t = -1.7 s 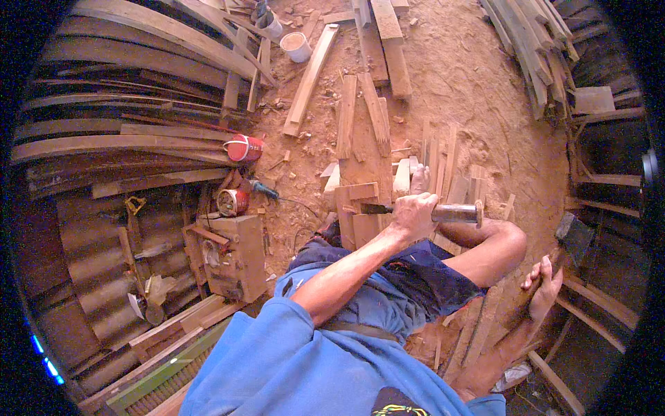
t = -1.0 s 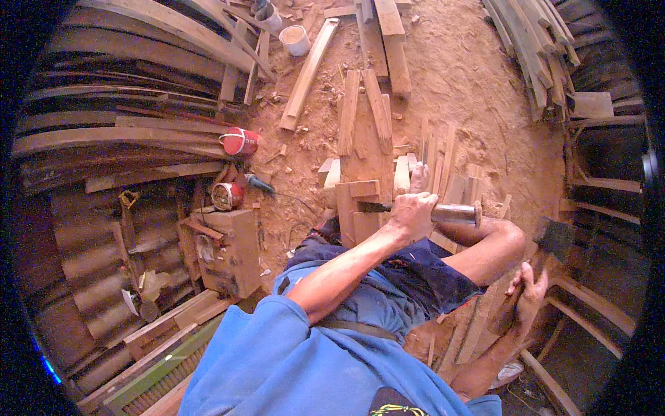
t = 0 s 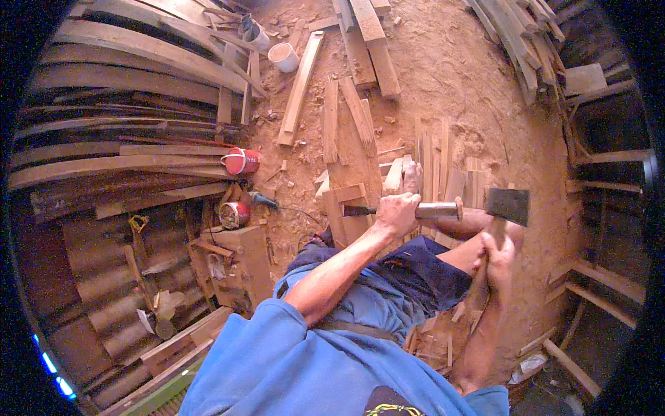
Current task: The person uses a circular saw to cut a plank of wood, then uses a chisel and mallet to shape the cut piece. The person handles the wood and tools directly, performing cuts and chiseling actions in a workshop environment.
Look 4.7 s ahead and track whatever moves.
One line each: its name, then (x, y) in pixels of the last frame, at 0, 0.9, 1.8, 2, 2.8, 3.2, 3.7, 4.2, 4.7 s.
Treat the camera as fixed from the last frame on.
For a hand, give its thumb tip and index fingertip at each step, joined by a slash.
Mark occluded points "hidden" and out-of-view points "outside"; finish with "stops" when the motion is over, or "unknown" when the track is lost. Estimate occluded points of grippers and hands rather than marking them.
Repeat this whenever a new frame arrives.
chisel with wooden handle: (409, 210) (423, 198) (415, 199) (401, 205) (410, 198) (402, 197) (405, 211) (407, 205) (404, 204)
hatchet with dark head and wooden handle: (497, 235) (554, 251) (518, 232) (468, 213) (509, 224) (508, 222) (493, 238) (530, 244) (480, 220)
left hand: (414, 211)/(414, 205) (432, 202)/(426, 194) (422, 203)/(418, 193) (414, 206)/(410, 195) (415, 200)/(411, 190) (409, 200)/(406, 188) (406, 214)/(408, 202) (413, 209)/(411, 195) (414, 206)/(408, 196)
right hand: (487, 232)/(488, 234) (542, 238)/(537, 242) (503, 221)/(504, 217) (465, 221)/(470, 215) (485, 215)/(492, 208) (488, 215)/(491, 213) (479, 243)/(482, 238) (511, 232)/(509, 232) (465, 219)/(469, 216)

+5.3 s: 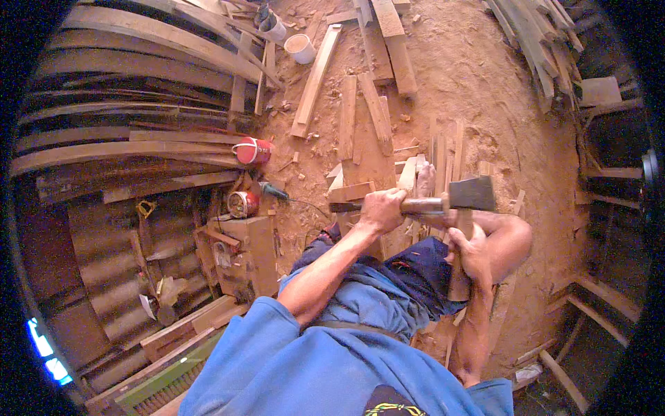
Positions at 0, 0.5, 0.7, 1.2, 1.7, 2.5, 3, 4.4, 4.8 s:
chisel with wooden handle: (395, 207) (415, 210) (414, 209) (405, 209) (454, 214) (436, 208) (416, 208) (339, 203) (339, 197)
hatchet with dark head and wooden handle: (464, 223) (483, 224) (509, 229) (473, 222) (526, 257) (516, 231) (515, 234) (502, 262) (499, 266)
left hand: (405, 205)/(403, 199) (424, 210)/(421, 202) (424, 208)/(421, 202) (411, 207)/(410, 203) (460, 219)/(461, 205) (439, 208)/(438, 200) (414, 208)/(416, 199) (365, 206)/(341, 182) (367, 198)/(345, 171)
right hand: (455, 230)/(458, 225) (490, 225)/(495, 225) (490, 221)/(495, 222) (466, 224)/(466, 226) (516, 250)/(517, 251) (500, 230)/(506, 219) (501, 235)/(502, 236) (497, 265)/(503, 262) (495, 263)/(499, 260)

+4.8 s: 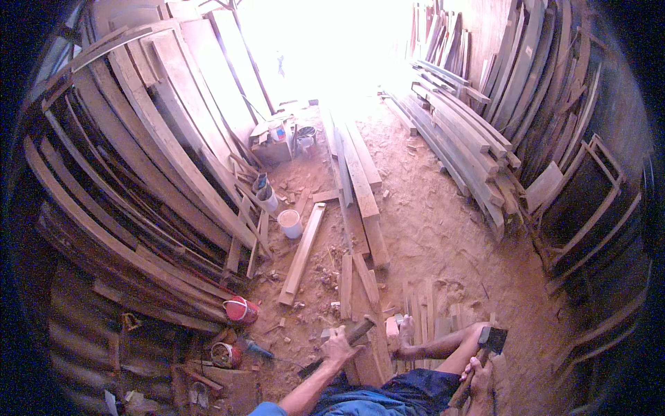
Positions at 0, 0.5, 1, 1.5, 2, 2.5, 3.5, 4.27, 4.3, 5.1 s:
chisel with wooden handle: (340, 347) (332, 346) (392, 335) (421, 337) (419, 335) (414, 338) (364, 334) (365, 338) stops
hatchet with dark head and wooden handle: (480, 360) (484, 357) (488, 359) (488, 362) (500, 342) (483, 325) (449, 344) (419, 339) (422, 337) (400, 339)
left hand: (363, 346)/(344, 327) (342, 346)/(336, 325) (403, 333)/(397, 327) (428, 337)/(426, 331) (425, 335)/(422, 330) (419, 337)/(417, 332) (378, 336)/(373, 330) (379, 340)/(378, 334) (378, 340)/(377, 335) (373, 342)/(370, 336)
right hand: (475, 359)/(479, 357) (476, 358)/(478, 359) (482, 360)/(481, 363) (483, 359)/(483, 363) (489, 342)/(491, 340) (471, 333)/(478, 325) (430, 364)/(439, 351) (410, 359)/(424, 341) (412, 359)/(427, 341) (389, 356)/(405, 345)

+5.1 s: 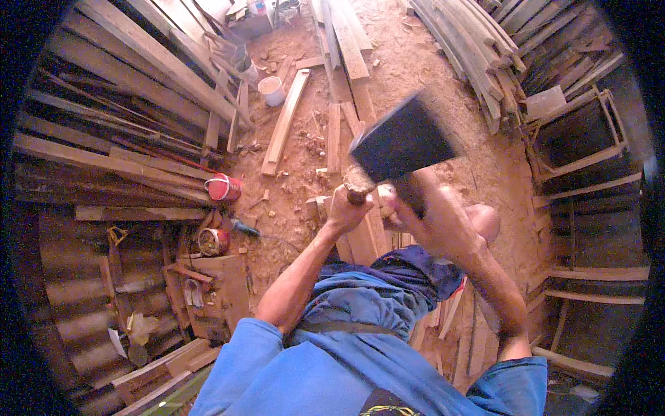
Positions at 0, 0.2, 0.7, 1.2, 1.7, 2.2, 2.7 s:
chisel with wooden handle: (355, 197) (334, 187) (335, 189) (344, 179) (357, 197) (347, 199) (339, 201)
hatchet with dark head and wooden handle: (410, 179) (411, 182) (396, 181) (435, 182) (433, 196) (399, 202) (391, 203)
left hand: (367, 199)/(364, 191) (354, 190)/(349, 190) (349, 190)/(344, 184) (369, 178)/(360, 180) (376, 190)/(371, 181) (366, 192)/(364, 179) (360, 199)/(358, 184)
right hand: (397, 202)/(416, 190) (404, 212)/(421, 191) (393, 205)/(410, 192) (420, 211)/(433, 197) (399, 217)/(419, 199) (389, 220)/(407, 204) (391, 229)/(408, 212)

